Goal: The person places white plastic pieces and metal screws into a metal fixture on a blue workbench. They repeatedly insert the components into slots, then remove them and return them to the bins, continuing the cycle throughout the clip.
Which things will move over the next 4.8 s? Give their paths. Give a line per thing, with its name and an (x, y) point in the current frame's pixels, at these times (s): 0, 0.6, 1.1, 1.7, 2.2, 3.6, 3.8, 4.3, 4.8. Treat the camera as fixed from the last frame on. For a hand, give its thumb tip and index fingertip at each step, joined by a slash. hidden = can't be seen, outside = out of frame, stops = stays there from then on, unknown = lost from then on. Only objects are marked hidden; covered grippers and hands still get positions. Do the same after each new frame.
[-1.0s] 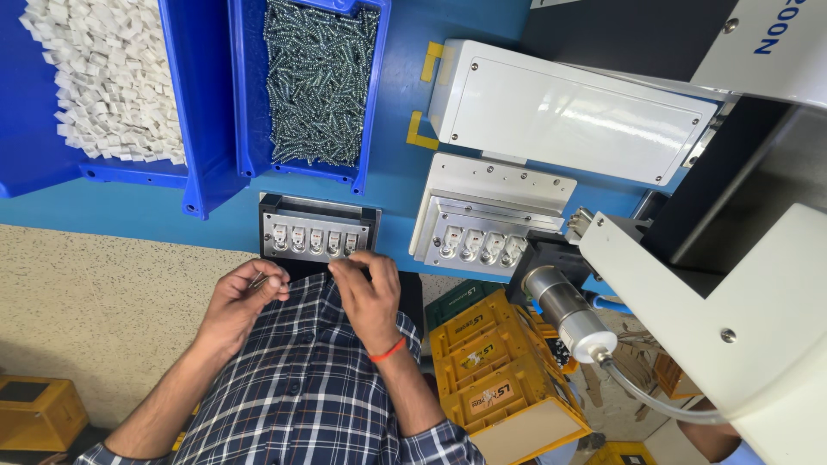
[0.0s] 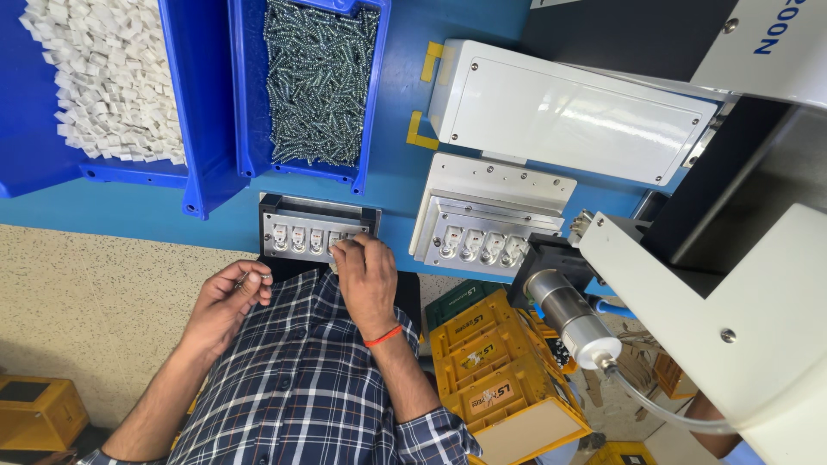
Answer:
small bunch of metal screws: (253, 276) (260, 273) (262, 276) (278, 287) (270, 282) (261, 282) (256, 278) (232, 272) (236, 273)
metal screw: (335, 248) (352, 258) stops
metal screw: hidden hidden hidden (295, 291) (333, 249) stops
metal screw: hidden hidden hidden hidden hidden (272, 280) (285, 287) (315, 246) (315, 245)
left hand: (256, 278)/(268, 273) (251, 270)/(266, 277) (255, 271)/(267, 281) (294, 285)/(304, 295) (267, 279)/(290, 265) (264, 286)/(280, 246) (258, 282)/(273, 244) (232, 275)/(245, 238) (235, 277)/(250, 239)
right hand: (329, 250)/(343, 244) (351, 262)/(364, 258) (349, 254)/(354, 246) (302, 302)/(305, 292) (333, 254)/(337, 248) (271, 306)/(277, 287) (285, 295)/(293, 284) (313, 254)/(318, 248) (319, 251)/(318, 243)

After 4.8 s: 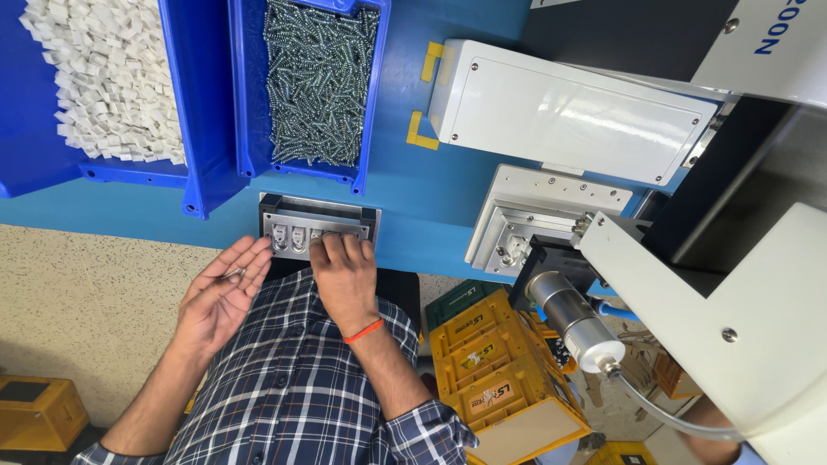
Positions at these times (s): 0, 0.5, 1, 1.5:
small bunch of metal screws: (236, 274) (249, 282) (225, 271) (208, 271)
metal screw: hidden (258, 275) (284, 268) (290, 243)
left hand: (236, 277)/(251, 240) (252, 283)/(272, 243) (226, 264)/(243, 240) (210, 269)/(220, 267)
right hand: (320, 252)/(319, 244) (263, 291)/(263, 271) (285, 275)/(290, 268) (294, 254)/(296, 247)

